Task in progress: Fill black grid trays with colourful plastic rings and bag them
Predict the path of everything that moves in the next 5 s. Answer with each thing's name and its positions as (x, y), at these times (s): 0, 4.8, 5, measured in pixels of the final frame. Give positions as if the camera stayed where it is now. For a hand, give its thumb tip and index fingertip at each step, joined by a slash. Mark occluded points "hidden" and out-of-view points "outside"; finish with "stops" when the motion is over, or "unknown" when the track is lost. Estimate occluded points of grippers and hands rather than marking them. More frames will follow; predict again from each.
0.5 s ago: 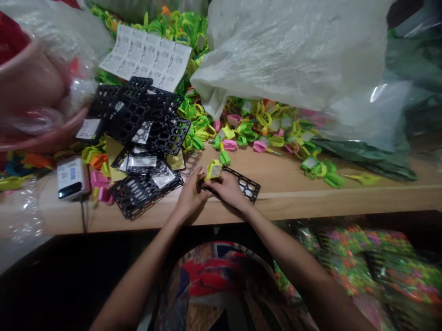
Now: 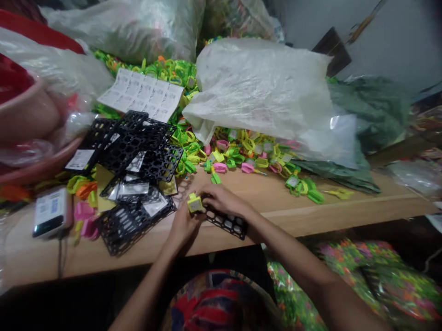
black grid tray: (221, 220) (234, 214) (244, 218)
yellow plastic ring: hidden (272, 170) (259, 191)
right hand: (204, 200)/(197, 200) (260, 177)/(258, 172) (262, 201)/(261, 198)

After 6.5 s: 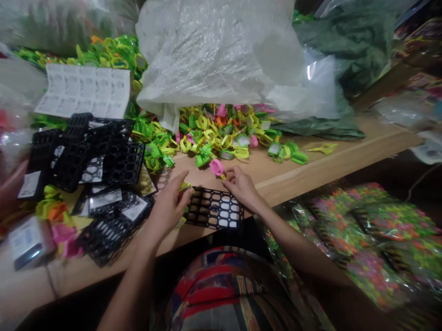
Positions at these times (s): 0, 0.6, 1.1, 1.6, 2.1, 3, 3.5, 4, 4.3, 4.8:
black grid tray: (213, 209) (213, 209) (213, 209) (213, 209) (203, 207) (212, 204) stops
pink plastic ring: (217, 168) (192, 182) (188, 178) (183, 174) stops
yellow plastic ring: hidden hidden hidden (205, 170) (191, 210) (185, 211) stops
yellow plastic ring: hidden hidden hidden (239, 153) (239, 153) (242, 153) (244, 172) (228, 189) (223, 172) (196, 191)
left hand: (192, 188)/(188, 171) (196, 190)/(190, 162) (185, 187)/(186, 170) (176, 207)/(169, 182) (179, 206)/(171, 184) (191, 200)/(191, 197) (186, 197)/(184, 180) (187, 195)/(187, 180) (186, 196)/(186, 177) (183, 195)/(184, 174)
right hand: (223, 180)/(225, 172) (198, 191)/(188, 188) (217, 148)/(214, 143) (207, 185)/(205, 183) (199, 216)/(195, 219) (231, 163)/(229, 156) (246, 161)/(239, 160) (238, 183)/(228, 182) (234, 176)/(225, 170) (196, 202)/(194, 203)

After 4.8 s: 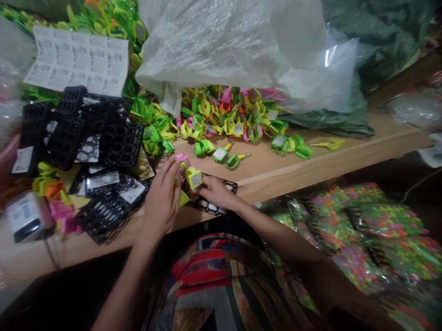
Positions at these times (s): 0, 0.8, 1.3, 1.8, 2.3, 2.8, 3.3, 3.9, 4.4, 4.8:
yellow plastic ring: (183, 198) (183, 198) (183, 198) (183, 198) (186, 199) (187, 199) (154, 233) (19, 202) hidden hidden
yellow plastic ring: (194, 178) (188, 185) (183, 191) stops
green plastic ring: (220, 154) (220, 154) (220, 154) (220, 154) (220, 154) (220, 154) (220, 154) (220, 154) (211, 158) (175, 222)
green plastic ring: (233, 162) (233, 162) (221, 165) (205, 164) stops
left hand: (181, 181)/(184, 159) (192, 176)/(184, 156) (183, 170)/(181, 153) (168, 204)/(167, 199) (190, 206)/(191, 205) (188, 207)/(192, 207) (161, 233)/(165, 224) (59, 214)/(42, 209) (168, 211)/(169, 207) (186, 222)/(186, 217)
right hand: (194, 190)/(192, 190) (198, 190)/(191, 193) (232, 164)/(229, 164) (201, 195)/(191, 193) (200, 198)/(191, 196) (201, 199)/(193, 199) (199, 200)/(194, 201) (201, 180)/(195, 178) (219, 169)/(220, 167) (193, 219)/(183, 220)

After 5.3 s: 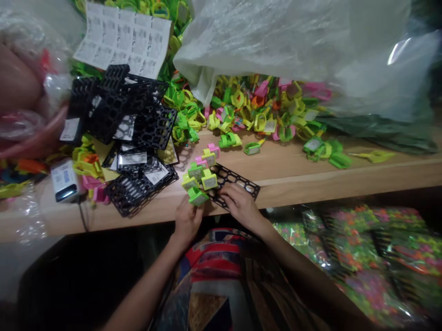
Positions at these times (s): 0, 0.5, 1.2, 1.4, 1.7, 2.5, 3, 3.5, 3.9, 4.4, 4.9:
black grid tray: (231, 187) (233, 186) (241, 190) stops
green plastic ring: (198, 196) (205, 190) (201, 192) (201, 192) (201, 192) hidden hidden hidden hidden hidden hidden
green plastic ring: (252, 149) (252, 149) (250, 147) (233, 156) (223, 167) hidden hidden hidden hidden hidden hidden
pink plastic ring: hidden hidden hidden hidden hidden hidden (248, 124) (290, 150) (281, 152) (228, 162) (225, 160)
left hand: (200, 202)/(203, 204) (203, 199)/(205, 200) (186, 200)/(185, 193) (189, 181)/(180, 159) (218, 173)/(212, 141) (221, 164)/(216, 144) (219, 165)/(215, 145) (222, 165)/(215, 145) (220, 161)/(215, 143) (214, 162)/(217, 144) (227, 159)/(223, 146)
right hand: (225, 195)/(218, 196) (224, 197)/(216, 198) (259, 150)/(253, 149) (235, 168)/(231, 166) (225, 179)/(220, 179) (231, 153)/(225, 154) (244, 125)/(244, 125) (286, 151)/(277, 148) (286, 166)/(285, 161) (222, 176)/(215, 173) (232, 168)/(222, 166)

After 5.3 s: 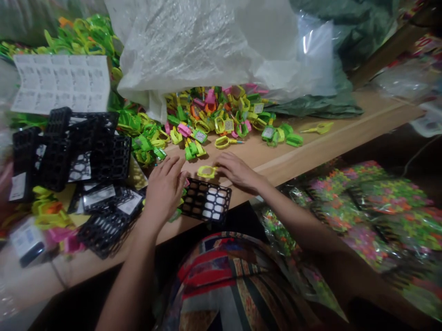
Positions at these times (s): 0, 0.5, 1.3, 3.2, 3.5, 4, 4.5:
yellow plastic ring: (207, 172) (189, 165) hidden hidden hidden hidden hidden
pink plastic ring: hidden hidden hidden hidden (231, 151) (227, 159) (193, 193)
green plastic ring: hidden hidden hidden (230, 138) (230, 142) (229, 147) (229, 147)
left hand: (187, 172)/(185, 160) (186, 173)/(180, 150) (180, 169)/(176, 154) (182, 184)/(177, 165) (183, 184)/(178, 164) (172, 186)/(166, 164) (174, 189)/(173, 166)
right hand: (217, 168)/(213, 170) (198, 177)/(188, 174) (219, 151)/(212, 148) (237, 139)/(232, 137) (243, 146)/(237, 145) (235, 163)/(234, 163) (201, 198)/(190, 201)

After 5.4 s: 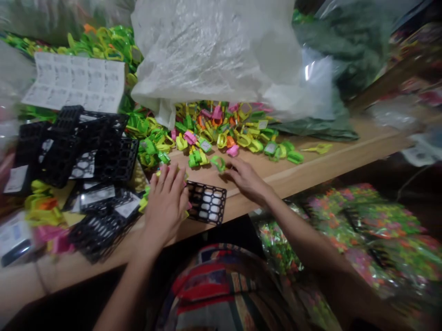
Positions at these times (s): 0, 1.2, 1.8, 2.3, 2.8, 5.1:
pink plastic ring: (233, 151) (233, 154) (201, 172) hidden hidden hidden
green plastic ring: hidden hidden hidden hidden (193, 159) (208, 167)
left hand: (185, 189)/(185, 169) (191, 184)/(188, 165) (187, 183)/(187, 163) (194, 180)/(191, 165) (187, 182)/(187, 168) (183, 192)/(182, 171)
right hand: (227, 171)/(223, 171) (237, 150)/(234, 152) (200, 184)/(194, 180) (195, 192)/(189, 195) unknown

